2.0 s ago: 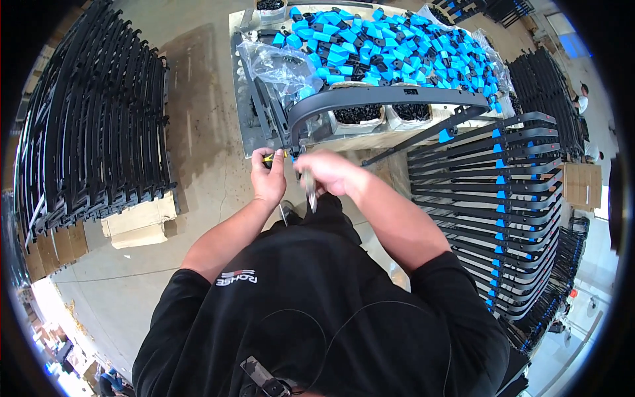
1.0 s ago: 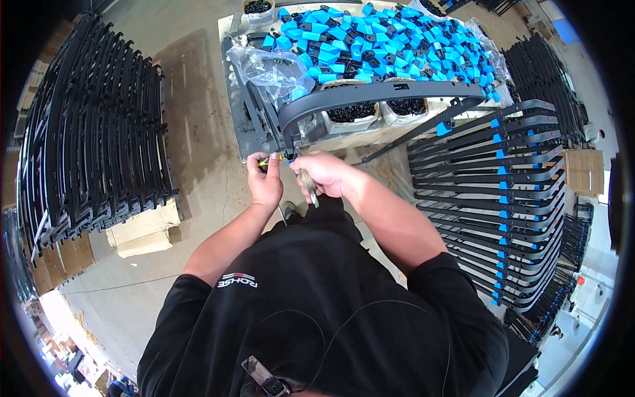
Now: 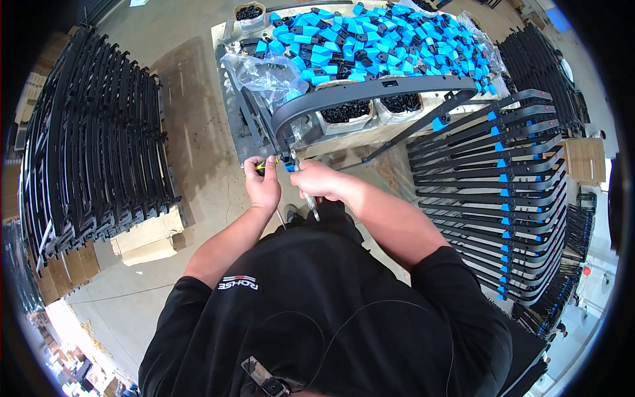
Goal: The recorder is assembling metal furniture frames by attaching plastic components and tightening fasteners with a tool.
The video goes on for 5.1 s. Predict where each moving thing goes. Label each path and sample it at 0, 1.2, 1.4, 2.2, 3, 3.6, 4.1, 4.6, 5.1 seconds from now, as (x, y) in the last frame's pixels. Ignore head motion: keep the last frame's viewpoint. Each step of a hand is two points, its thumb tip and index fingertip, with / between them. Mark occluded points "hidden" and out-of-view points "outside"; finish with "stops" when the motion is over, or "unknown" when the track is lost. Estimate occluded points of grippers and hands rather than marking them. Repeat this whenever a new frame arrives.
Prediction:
yellow and black T-handle hex key: (261, 167) (259, 168) (261, 169) (255, 176) (441, 139) (451, 119) (437, 118) (440, 117) (442, 118)
silver ratchet wrench: (305, 189) (301, 177) (299, 178) (357, 176) (401, 132) (439, 150) (453, 146) (450, 136) (446, 150)
left hand: (271, 159)/(264, 162) (274, 164)/(256, 158) (279, 174)/(271, 170) (266, 182)/(267, 182) (406, 137)/(402, 132) (443, 134)/(429, 125) (452, 133)/(445, 128) (449, 124)/(448, 129) (449, 135)/(443, 139)
right hand: (294, 182)/(297, 189) (295, 199)/(307, 187) (291, 200)/(306, 187) (349, 190)/(358, 183) (434, 141)/(429, 133) (452, 116)/(446, 116) (446, 112)/(436, 115) stops

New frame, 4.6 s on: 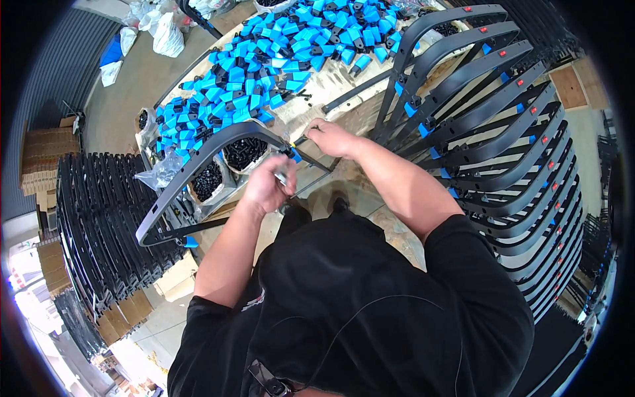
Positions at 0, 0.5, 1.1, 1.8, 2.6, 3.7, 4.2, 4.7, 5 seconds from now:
yellow and black T-handle hex key: (303, 140) (309, 138) (315, 133) (314, 131) (313, 132) (324, 131) (236, 185) (198, 180) (198, 180)
silver ratchet wrench: (282, 179) (299, 188) (282, 170) (291, 179) (299, 188) (219, 209) (219, 203) stops
left hand: (284, 160)/(291, 164) (299, 168)/(305, 170) (303, 172)/(309, 175) (292, 165)/(297, 166) (306, 175)/(305, 182) (216, 198)/(206, 193) (241, 264)/(245, 265) (218, 256)/(220, 252) (200, 232)/(197, 231)
right hand: (305, 130)/(312, 133) (306, 129)/(310, 135) (297, 140)/(313, 133) (296, 139)/(313, 130) (298, 140)/(314, 129) (311, 140)/(335, 117) (242, 196)/(242, 184) (264, 204)/(267, 200) (301, 161)/(320, 151)

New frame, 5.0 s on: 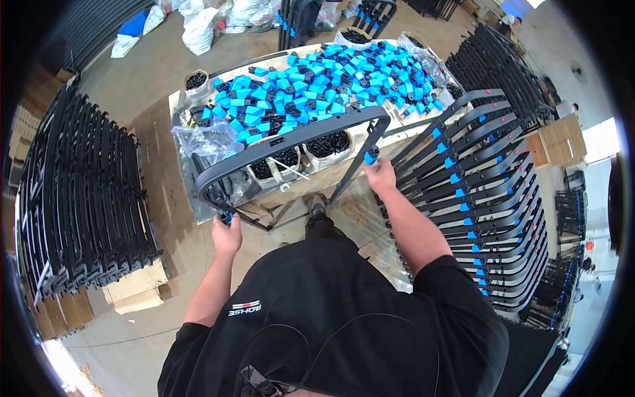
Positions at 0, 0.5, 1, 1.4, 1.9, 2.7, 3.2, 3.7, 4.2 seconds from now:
black metal frame with blue hinges: (288, 141) (302, 141) (301, 139) (296, 151) (301, 150) (282, 145) (290, 153) stops
left hand: (237, 216)/(226, 216) (234, 217)/(232, 223) (235, 214)/(231, 224) (236, 221)/(220, 220) (243, 230)/(226, 216) (238, 211)/(228, 202) (219, 225)/(211, 204) (221, 155)/(220, 149) (222, 161)/(224, 155)
right hand: (364, 167)/(376, 165) (366, 165)/(374, 165) (367, 160)/(375, 164) (365, 171)/(372, 165) (359, 165)/(362, 157) (372, 91)/(383, 80) (261, 114)/(266, 110) (260, 120)/(263, 117) (260, 123)/(263, 122)

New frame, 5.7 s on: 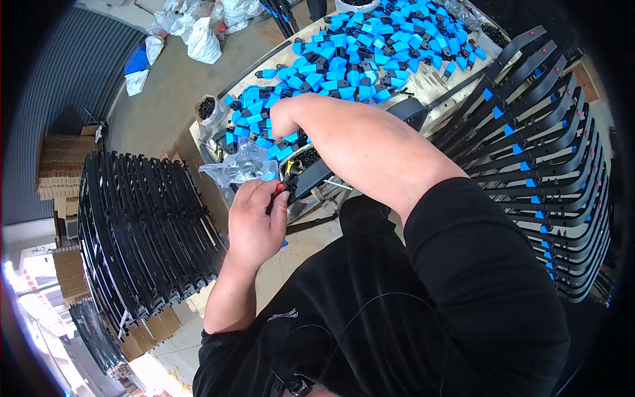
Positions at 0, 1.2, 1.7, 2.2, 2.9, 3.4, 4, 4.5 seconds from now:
black metal frame with blue hinges: (316, 174) (312, 164) (358, 224) (439, 252) (493, 335) outside (523, 393) (569, 350)
small red and black switch: (281, 188) (289, 182) (325, 233) (413, 261) (492, 346) outside (529, 391) (573, 346)
left hand: (285, 198)/(279, 187) (273, 216)/(255, 211) (290, 247)/(280, 242) (334, 280)/(331, 285) (456, 314)/(454, 318) (517, 358)/(518, 356) (548, 362)/(549, 362) (574, 318)/(576, 316)
right hand: (276, 141)/(282, 132) (281, 119)/(289, 110) (305, 170)/(311, 164) (530, 245)/(531, 233) (524, 361)/(514, 362) outside outside unknown

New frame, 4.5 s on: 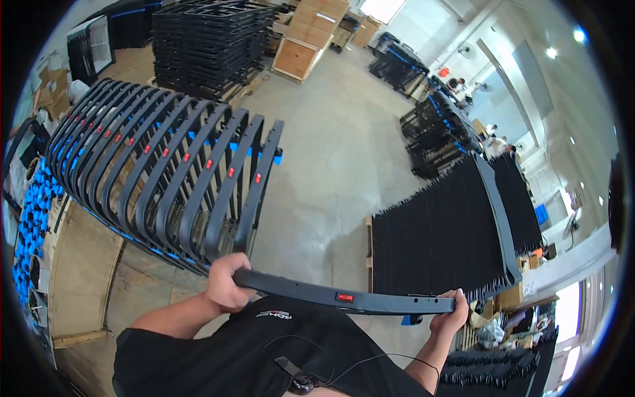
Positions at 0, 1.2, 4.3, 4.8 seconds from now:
black metal frame with blue hinges: (359, 301) (290, 187) hidden hidden
small red and black switch: (344, 297) (288, 207) hidden hidden
left hand: (253, 280)/(243, 277) (277, 273)/(279, 275) outside outside
right hand: (461, 292)/(450, 302) (293, 130)/(294, 138) unknown

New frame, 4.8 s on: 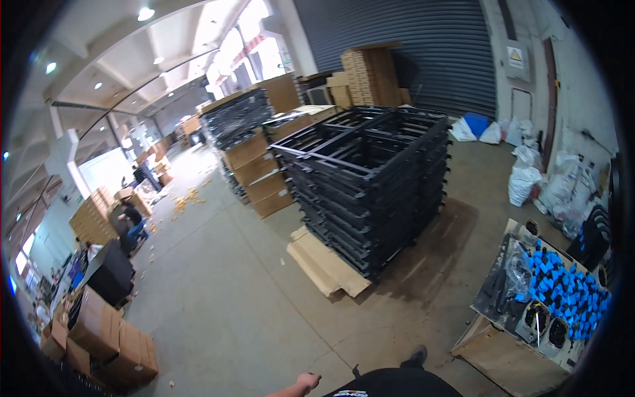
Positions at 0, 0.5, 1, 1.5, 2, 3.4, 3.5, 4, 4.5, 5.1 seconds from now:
plain black metal frame: hidden hidden (412, 101) (407, 99) (423, 92) (400, 16) (413, 40) (384, 245) (493, 318) (507, 340)
left hand: (320, 376)/(316, 380) (352, 333)/(347, 337) (334, 185)/(335, 187) (320, 150)/(323, 156) (322, 118)/(322, 123) (300, 257)/(304, 258) (292, 269)/(297, 270) (332, 221)/(343, 227) (445, 272)/(447, 280) (469, 290)/(468, 300)

